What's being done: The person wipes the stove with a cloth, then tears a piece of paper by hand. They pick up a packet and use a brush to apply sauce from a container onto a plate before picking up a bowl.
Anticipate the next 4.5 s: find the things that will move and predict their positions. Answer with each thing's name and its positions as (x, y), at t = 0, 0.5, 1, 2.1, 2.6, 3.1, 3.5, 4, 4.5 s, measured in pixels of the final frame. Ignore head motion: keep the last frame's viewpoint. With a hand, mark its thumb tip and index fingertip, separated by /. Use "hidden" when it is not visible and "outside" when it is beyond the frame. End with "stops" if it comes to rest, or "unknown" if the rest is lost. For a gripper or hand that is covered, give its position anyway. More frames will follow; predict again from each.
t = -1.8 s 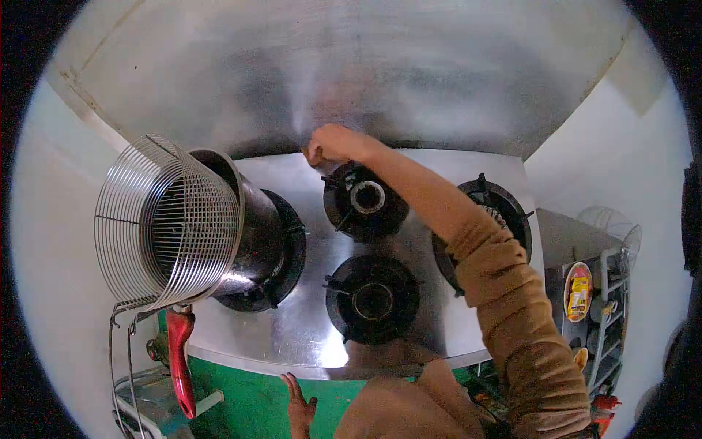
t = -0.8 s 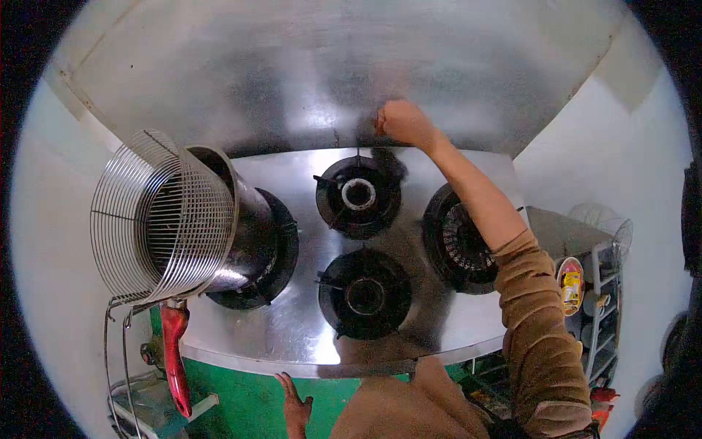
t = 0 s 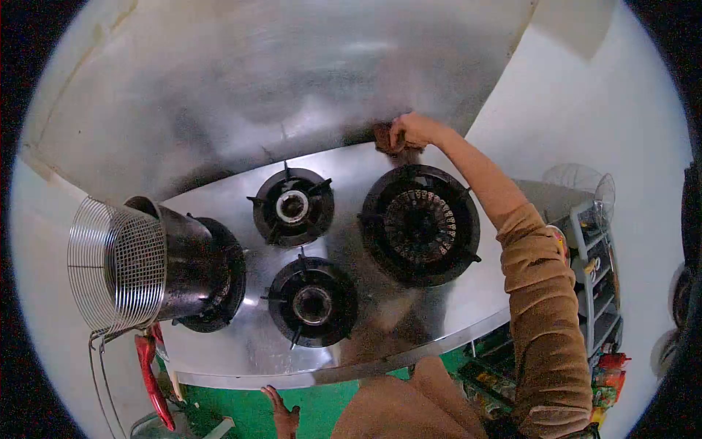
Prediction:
brown cloth: (389, 138) (461, 148) (498, 227) (494, 275) (453, 323) (395, 315) (237, 384) (356, 404) (447, 341)
right hand: (408, 138)/(394, 144) (479, 158)/(464, 157) (511, 240)/(502, 237) (492, 296)/(485, 281) (456, 334)/(451, 322) (386, 330)/(382, 319) (257, 391)/(234, 386) (364, 408)/(357, 406) (443, 346)/(443, 339)

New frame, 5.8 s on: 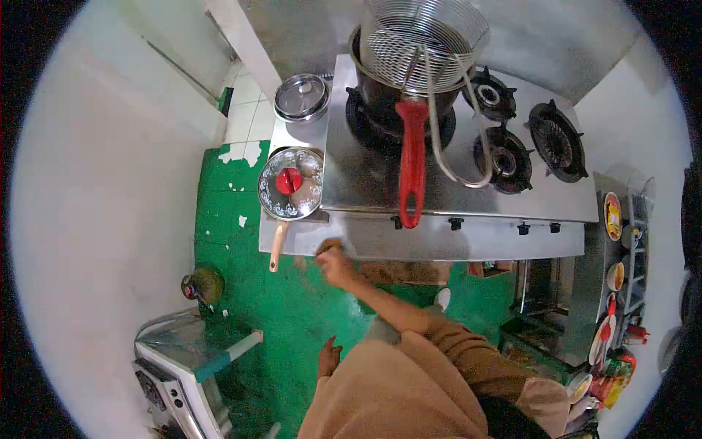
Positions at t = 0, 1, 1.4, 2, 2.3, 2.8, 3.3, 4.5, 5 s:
brown cloth: (328, 248) (558, 322) (591, 302) (630, 273) (606, 279) (580, 247) (577, 246) (657, 218) (663, 212)
left hand: (337, 348)/(334, 341) (558, 317)/(559, 305) (590, 298)/(591, 290) (638, 275)/(638, 269) (609, 260)/(611, 256) (571, 267)/(575, 258) (573, 245)/(578, 234) (649, 222)/(651, 216) (665, 192)/(665, 186)
right hand: (323, 266)/(317, 259) (564, 318)/(564, 307) (595, 308)/(596, 299) (623, 283)/(631, 276) (612, 284)/(613, 277) (579, 267)/(585, 255) (580, 242)/(583, 229) (661, 233)/(663, 228) (669, 207)/(669, 203)

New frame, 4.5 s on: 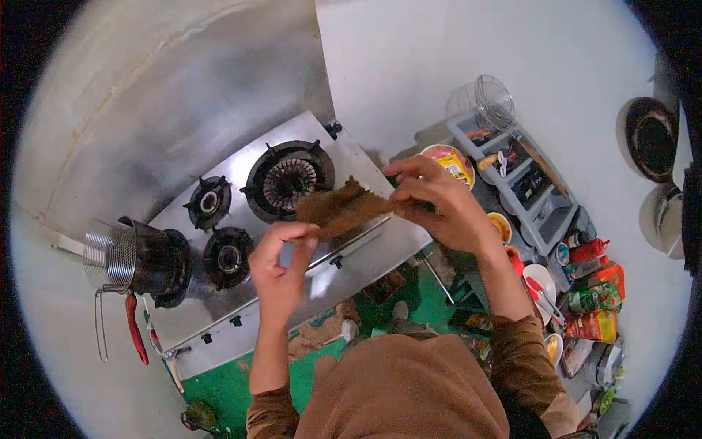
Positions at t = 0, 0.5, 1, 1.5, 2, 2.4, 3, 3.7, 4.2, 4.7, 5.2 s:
brown cloth: (343, 210) (313, 210) (337, 247) (397, 283) (432, 291) (442, 306) (417, 317) (429, 289) (429, 289) (434, 263) (421, 246)
left hand: (311, 241)/(308, 231) (259, 198)/(260, 185) (323, 300)/(327, 293) (375, 260)/(370, 254) (400, 259)/(400, 255) (405, 264)/(410, 259) (385, 250)/(385, 250) (393, 279)/(398, 262) (387, 301)/(394, 296) (411, 255)/(413, 239) (399, 281)/(402, 276)
right hand: (399, 207)/(398, 194) (357, 164)/(355, 156) (371, 276)/(365, 269) (392, 252)/(386, 245) (431, 264)/(430, 259) (431, 267)/(431, 261) (435, 303)/(439, 296) (435, 262)/(433, 250) (458, 281)/(454, 273) (463, 243)/(459, 241) (442, 276)/(439, 273)

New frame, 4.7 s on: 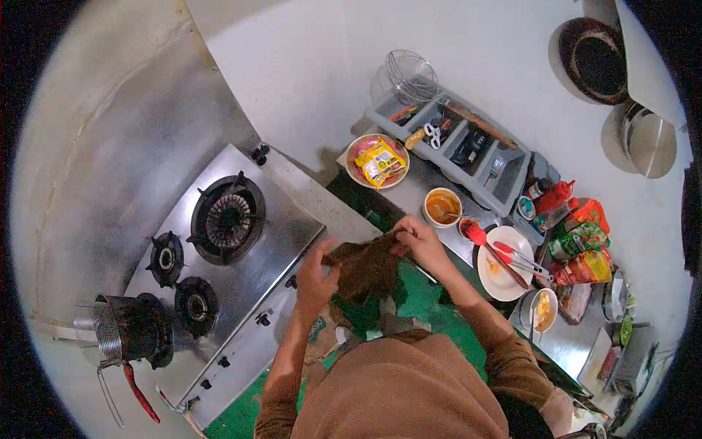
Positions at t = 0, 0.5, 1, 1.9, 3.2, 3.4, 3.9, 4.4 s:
brown cloth: (366, 268) (363, 249) (357, 238) (347, 228) (353, 229) stops
yellow packet: (380, 164) (380, 164) (380, 164) (380, 164) (379, 163) (377, 164) (362, 157) (368, 187)
left hand: (343, 264)/(340, 248) (352, 287)/(354, 281) (343, 242)/(336, 232) (354, 261)/(335, 240) (361, 267)/(351, 252) (360, 273)/(354, 261) (353, 224)/(353, 212) (342, 166)/(350, 167)
right hand: (399, 235)/(395, 234) (398, 269)/(394, 267) (376, 224)/(375, 221) (354, 246)/(334, 234) (391, 185)/(392, 179) (389, 176)/(388, 170) (373, 156)/(375, 151) (384, 162)/(381, 165)

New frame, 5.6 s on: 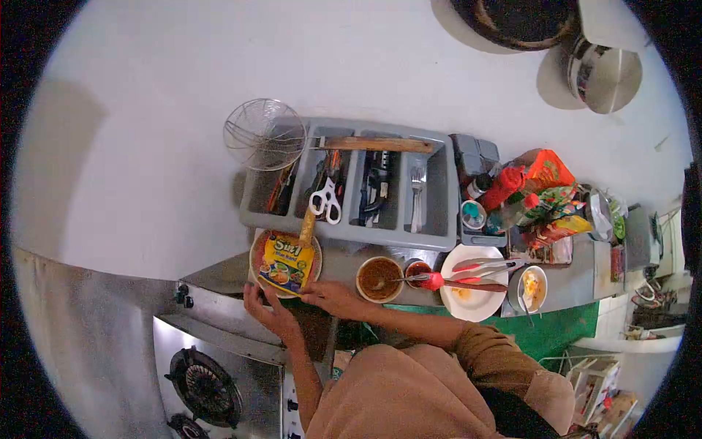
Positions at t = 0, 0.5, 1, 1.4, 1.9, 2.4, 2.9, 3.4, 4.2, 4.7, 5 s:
paper bowl of orange sauce with spoon: (380, 279) (380, 279) (380, 279) (374, 276) (358, 267) (350, 264) stops
small cup of red sauce: (417, 273) (417, 273) (417, 273) (417, 273) (417, 273) (417, 273) (417, 273) (419, 274) (401, 276) stops
red basting brush: (463, 284) (463, 284) (463, 284) (463, 284) (463, 284) (463, 284) (463, 284) (463, 285) (447, 286) (442, 283) (436, 283)
white plate: (474, 282) (474, 282) (474, 282) (474, 282) (474, 282) (474, 282) (474, 282) (469, 281) (456, 284) stops
left hand: (270, 287)/(258, 285) (358, 346)/(340, 326) (362, 332)/(367, 319) (365, 309)/(360, 295) (339, 294)/(340, 281) (337, 304)/(333, 296) (420, 296)/(408, 272) (423, 292)/(418, 259) (406, 289)/(392, 261) (398, 296)/(385, 276) (422, 319)/(412, 314)
right hand: (305, 303)/(303, 292) (348, 323)/(338, 313) (423, 314)/(421, 307) (383, 318)/(395, 286) (381, 299)/(385, 269) (424, 315)/(421, 304) (496, 305)/(499, 299) (494, 306)/(491, 305) (476, 312)/(472, 306) (483, 319)/(478, 319) (469, 301)/(472, 288)

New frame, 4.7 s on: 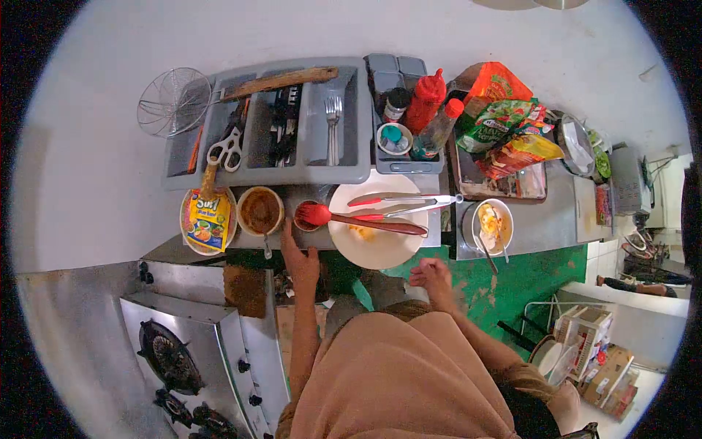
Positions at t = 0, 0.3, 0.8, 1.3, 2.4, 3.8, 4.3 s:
red basting brush: (362, 222) (355, 222) (352, 224) (358, 207) (350, 206) stops
red-tipped metal tongs: (399, 204) (399, 204) (400, 203) (390, 216) (383, 220) stops
left hand: (313, 240)/(290, 219) (347, 265)/(337, 260) (361, 258)/(353, 248) (356, 260)/(351, 250) (355, 259)/(353, 254) (356, 256)/(351, 248) (357, 256)/(352, 248)
right hand: (424, 263)/(419, 264) (396, 242)/(396, 225) (394, 230)/(389, 220) (403, 215)/(394, 203) (389, 210)/(381, 199) (396, 213)/(387, 200) (408, 229)/(402, 210)

